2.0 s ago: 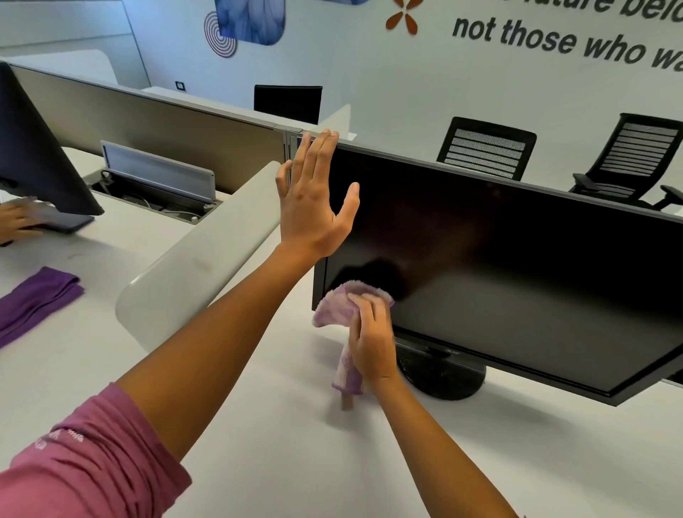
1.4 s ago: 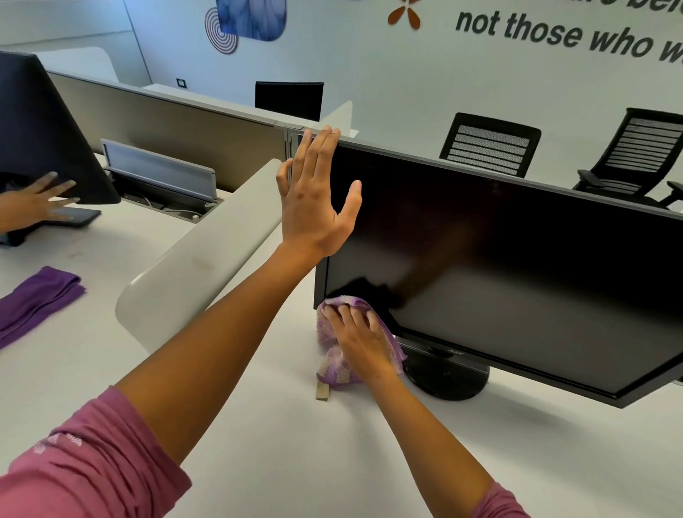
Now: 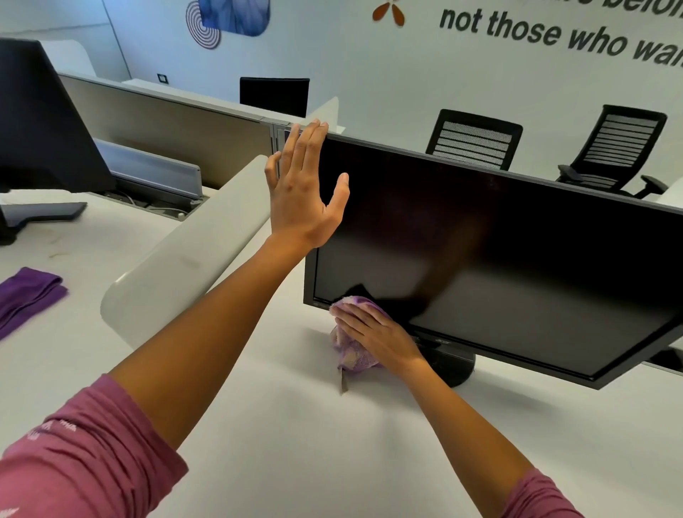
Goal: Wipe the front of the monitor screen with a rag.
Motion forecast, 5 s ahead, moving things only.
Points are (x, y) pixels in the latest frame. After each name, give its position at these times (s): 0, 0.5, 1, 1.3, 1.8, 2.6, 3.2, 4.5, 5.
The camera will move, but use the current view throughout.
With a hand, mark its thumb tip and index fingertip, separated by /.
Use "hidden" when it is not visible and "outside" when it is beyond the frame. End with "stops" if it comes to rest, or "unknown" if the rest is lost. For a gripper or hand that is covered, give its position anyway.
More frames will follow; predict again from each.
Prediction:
light purple checkered rag: (352, 336) (423, 362) (506, 398) (545, 417) outside (611, 324) (654, 285) (666, 273) (600, 256)
left hand: (340, 175)/(321, 128) (347, 170)/(323, 124) (447, 201)/(423, 141) (517, 223)/(499, 159) (517, 222)/(500, 159) (523, 218)/(505, 162) (526, 217)/(506, 161) stops
right hand: (364, 330)/(337, 310) (441, 359)/(417, 329) (503, 430)/(506, 366) (531, 426)/(551, 379) outside (610, 316)/(652, 288) outside outside (623, 204)/(643, 199)

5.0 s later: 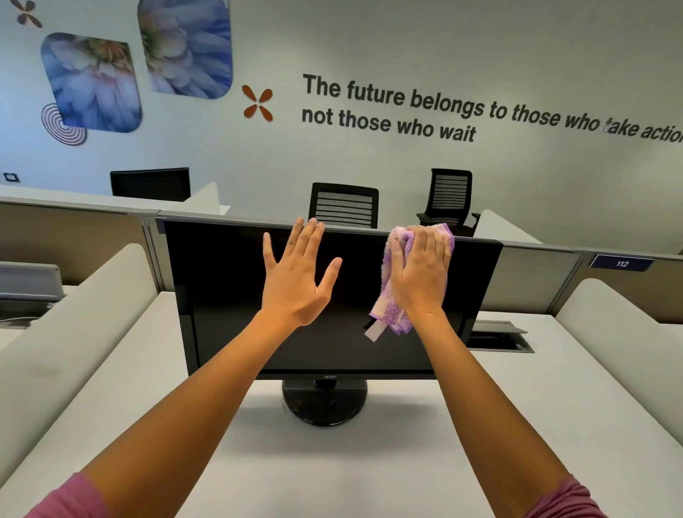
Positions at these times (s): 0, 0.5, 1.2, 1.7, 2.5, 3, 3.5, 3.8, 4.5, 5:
light purple checkered rag: (399, 276) (340, 271) (238, 259) (252, 316) (286, 393) (375, 412) (410, 438) (389, 437) (375, 422) (325, 420)
left hand: (335, 256)/(319, 220) (270, 271)/(247, 231) (176, 290)/(155, 261) (163, 288)/(146, 261) (209, 300)/(183, 271) (263, 326)/(239, 288) (309, 394)/(297, 353) (319, 428)/(308, 396) (309, 430)/(303, 412) (272, 409)/(267, 396)
right hand: (397, 239)/(411, 234) (316, 246)/(330, 226) (204, 250)/(195, 214) (220, 321)/(184, 300) (281, 391)/(248, 368) (367, 413)/(348, 375) (386, 432)/(395, 415) (355, 424)/(364, 410) (340, 423)/(331, 386) (278, 416)/(278, 385)

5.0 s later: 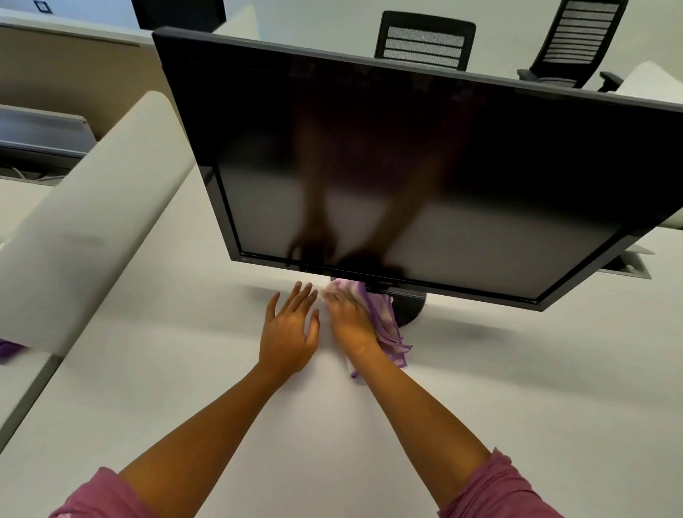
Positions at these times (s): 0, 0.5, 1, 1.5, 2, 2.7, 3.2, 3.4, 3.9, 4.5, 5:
light purple checkered rag: (376, 323) (416, 329) (487, 363) (449, 349) (422, 341) (363, 330) (437, 342) (467, 351) (463, 357) (468, 364) (421, 336)
left hand: (319, 309)/(314, 291) (319, 311)/(317, 289) (329, 316)/(327, 291) (327, 318)/(326, 293) (330, 322)/(330, 299) (315, 324)/(310, 302) (329, 321)/(323, 296) (331, 323)/(326, 298) (335, 328)/(331, 302) (345, 334)/(337, 307) (335, 337)/(327, 302)
right hand: (326, 311)/(327, 279) (390, 323)/(365, 292) (436, 331)/(443, 310) (422, 336)/(409, 310) (379, 354)/(371, 316) (325, 318)/(323, 292) (404, 356)/(391, 310) (415, 333)/(423, 299) (411, 331)/(419, 308) (424, 320)/(429, 314) (377, 325)/(385, 288)

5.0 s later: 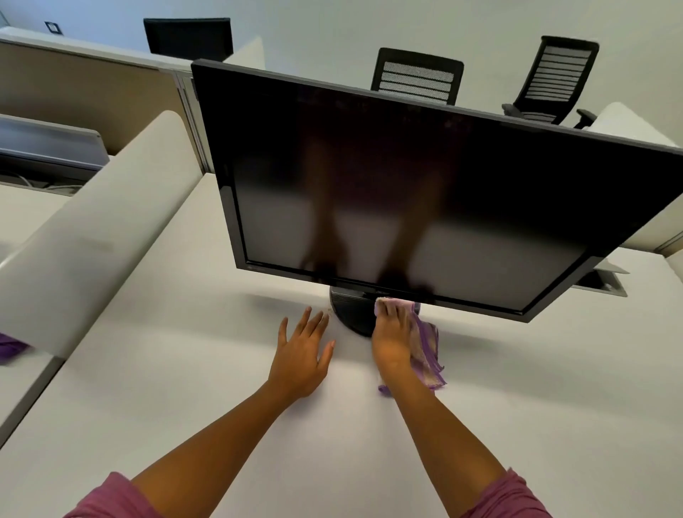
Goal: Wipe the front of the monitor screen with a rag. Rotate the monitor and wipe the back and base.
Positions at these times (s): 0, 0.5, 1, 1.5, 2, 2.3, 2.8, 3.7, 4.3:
light purple checkered rag: (416, 342) (365, 328) (404, 341) (505, 400) (562, 471) (571, 462) stops
black Acer monitor with round base: (411, 201) (411, 201) (411, 201) (411, 201) (411, 201) (411, 201) (417, 212) (440, 245) (426, 290)
left hand: (335, 342)/(326, 311) (309, 333)/(302, 310) (328, 335)/(320, 307) (370, 354)/(361, 322) (414, 357)/(400, 324) (403, 333)/(386, 308) (400, 339)/(380, 314) (385, 397)/(374, 358) (361, 431)/(359, 387)
right hand: (373, 335)/(381, 299) (326, 314)/(329, 285) (360, 332)/(368, 313) (472, 374)/(477, 351) (532, 396)/(534, 380) (549, 306)/(571, 290) (536, 294)/(557, 276) (515, 369)/(557, 366) (416, 434)/(477, 423)

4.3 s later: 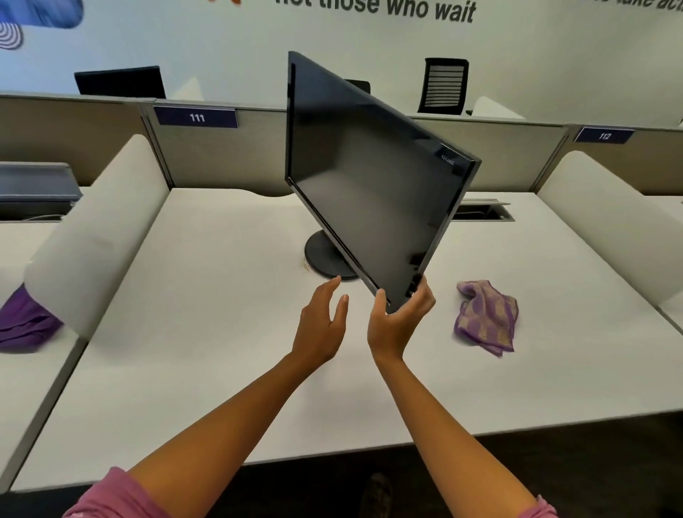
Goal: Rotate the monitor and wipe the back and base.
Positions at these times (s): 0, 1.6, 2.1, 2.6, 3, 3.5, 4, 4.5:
light purple checkered rag: (487, 316) (487, 316) (487, 316) (487, 316) (487, 316) (487, 316) (502, 304) (477, 171)
black Acer monitor with round base: (363, 182) (338, 154) (356, 145) (356, 148) (349, 155) (338, 154) stops
left hand: (345, 296)/(338, 276) (248, 234)/(234, 211) (292, 183)/(266, 142) (274, 178)/(257, 138) (267, 174)/(248, 134) (272, 176)/(249, 133) (271, 175)/(248, 135) (288, 151)/(262, 116)

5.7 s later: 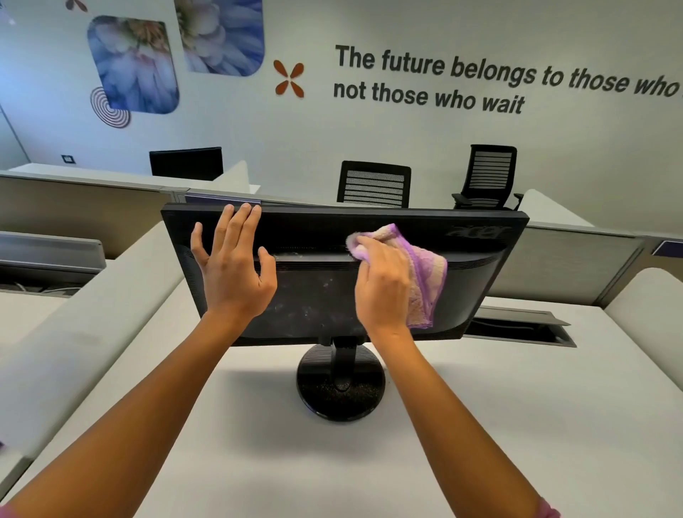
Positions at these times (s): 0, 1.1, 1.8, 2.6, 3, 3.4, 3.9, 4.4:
light purple checkered rag: (414, 272) (425, 283) (314, 277) (286, 275) (236, 278) (256, 292) (346, 284) (465, 290)
left hand: (261, 247)/(253, 208) (261, 253)/(254, 209) (235, 252)/(248, 206) (165, 243)/(167, 195) (153, 221)/(160, 191) (171, 226)/(164, 193) (302, 225)/(300, 191) (331, 225)/(327, 199)
right hand: (370, 254)/(362, 241) (385, 259)/(383, 246) (292, 253)/(277, 237) (249, 257)/(242, 243) (195, 264)/(190, 246) (218, 282)/(209, 266) (326, 269)/(312, 254) (464, 277)/(454, 258)

